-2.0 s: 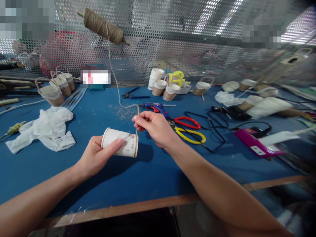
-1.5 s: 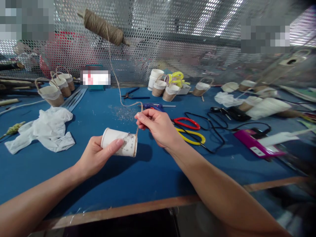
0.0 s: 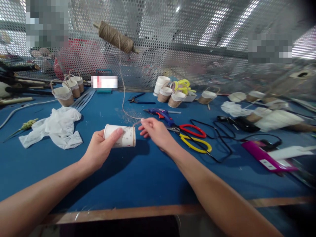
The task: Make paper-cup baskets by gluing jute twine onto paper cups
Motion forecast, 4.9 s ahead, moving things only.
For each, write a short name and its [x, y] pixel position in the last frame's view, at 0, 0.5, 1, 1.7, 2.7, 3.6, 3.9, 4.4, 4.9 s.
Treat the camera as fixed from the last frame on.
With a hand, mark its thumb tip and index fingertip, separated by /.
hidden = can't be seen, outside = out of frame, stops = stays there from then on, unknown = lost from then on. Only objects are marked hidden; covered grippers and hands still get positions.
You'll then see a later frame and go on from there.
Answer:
right hand: [141, 120]/[140, 127] [133, 137]/[131, 139] [133, 137]/[132, 141] [134, 138]/[132, 141] [133, 138]/[133, 141] [133, 140]/[132, 143] stops

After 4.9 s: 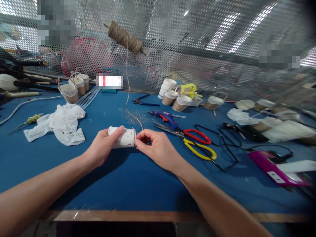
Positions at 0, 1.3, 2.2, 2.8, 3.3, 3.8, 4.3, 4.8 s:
white printed paper cup: [122, 137] [128, 138] [128, 136] [125, 136] stops
left hand: [126, 127]/[127, 135] [129, 147]/[133, 146] [130, 144]/[133, 141] [128, 131]/[128, 138] [128, 132]/[128, 140] [129, 134]/[132, 138] [129, 134]/[132, 137] [129, 132]/[130, 137]
right hand: [135, 142]/[135, 145] [144, 136]/[146, 138] [144, 137]/[148, 138] [139, 141]/[141, 141] [138, 142]/[141, 141] [139, 141]/[142, 140] [138, 141]/[141, 140] [137, 139]/[139, 140]

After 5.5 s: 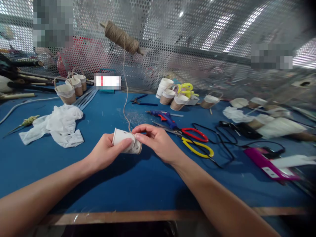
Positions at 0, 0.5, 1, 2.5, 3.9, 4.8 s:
white printed paper cup: [127, 142] [127, 142] [125, 146] [118, 133] stops
blue hot glue gun: [165, 117] [165, 117] [165, 117] [167, 138] [170, 144] [169, 146]
jute twine strand: [126, 99] [126, 99] [123, 99] [123, 93] stops
left hand: [132, 139]/[133, 146] [132, 141]/[133, 144] [130, 138]/[129, 145] [122, 124]/[120, 135] stops
right hand: [135, 135]/[133, 134] [134, 138]/[132, 133] [129, 146]/[124, 135] [158, 149]/[168, 159] [169, 153]/[158, 154] [166, 145]/[161, 155]

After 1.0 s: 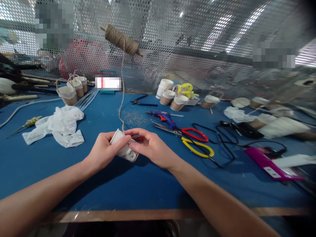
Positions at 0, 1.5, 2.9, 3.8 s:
white printed paper cup: [124, 145] [118, 133] stops
blue hot glue gun: [165, 117] [165, 138] [168, 144] [167, 144]
left hand: [129, 137]/[128, 145] [121, 124]/[119, 135] stops
right hand: [129, 145]/[123, 135] [156, 148]/[166, 158] [167, 152]/[157, 154] [164, 144]/[159, 154]

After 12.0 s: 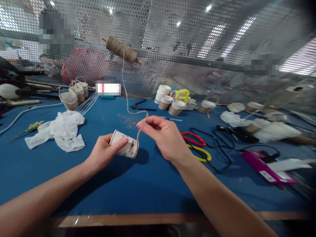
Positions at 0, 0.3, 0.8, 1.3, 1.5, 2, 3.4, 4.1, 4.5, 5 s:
white printed paper cup: [124, 144] [126, 146] [127, 146] [127, 146] [127, 146] [127, 146] [124, 145] [118, 135] stops
jute twine strand: [127, 105] [134, 106] [132, 107] [132, 106] [135, 107] [131, 107] [126, 106] stops
left hand: [129, 139]/[128, 144] [132, 143]/[131, 145] [131, 146]/[129, 148] [130, 146]/[130, 147] [130, 146]/[129, 147] [131, 148]/[130, 147] [126, 140]/[125, 143] [121, 131]/[121, 134] [123, 133]/[122, 134] [123, 134]/[122, 135]
right hand: [138, 123]/[138, 126] [141, 122]/[142, 125] [139, 124]/[141, 129] [142, 122]/[143, 128] [145, 121]/[146, 126] [140, 124]/[143, 130] [132, 132]/[134, 138] [134, 139]/[133, 141] [132, 142]/[134, 142] [131, 143]/[134, 143]

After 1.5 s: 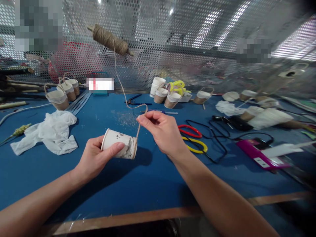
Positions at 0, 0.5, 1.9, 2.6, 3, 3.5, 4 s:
white printed paper cup: [120, 144] [120, 145] [117, 143] [111, 134] [111, 134] [111, 134] [114, 135]
jute twine strand: [126, 102] [123, 103] [118, 102] [115, 100] stops
left hand: [123, 144]/[122, 145] [124, 146]/[123, 145] [119, 138]/[119, 141] [113, 129]/[114, 132] [115, 131]/[115, 132] [116, 131]/[115, 133] [118, 137]/[118, 134]
right hand: [138, 117]/[139, 122] [133, 120]/[137, 126] [126, 129]/[129, 135] [127, 136]/[127, 138] [125, 139]/[127, 140] [125, 141]/[128, 141] [130, 133]/[130, 134]

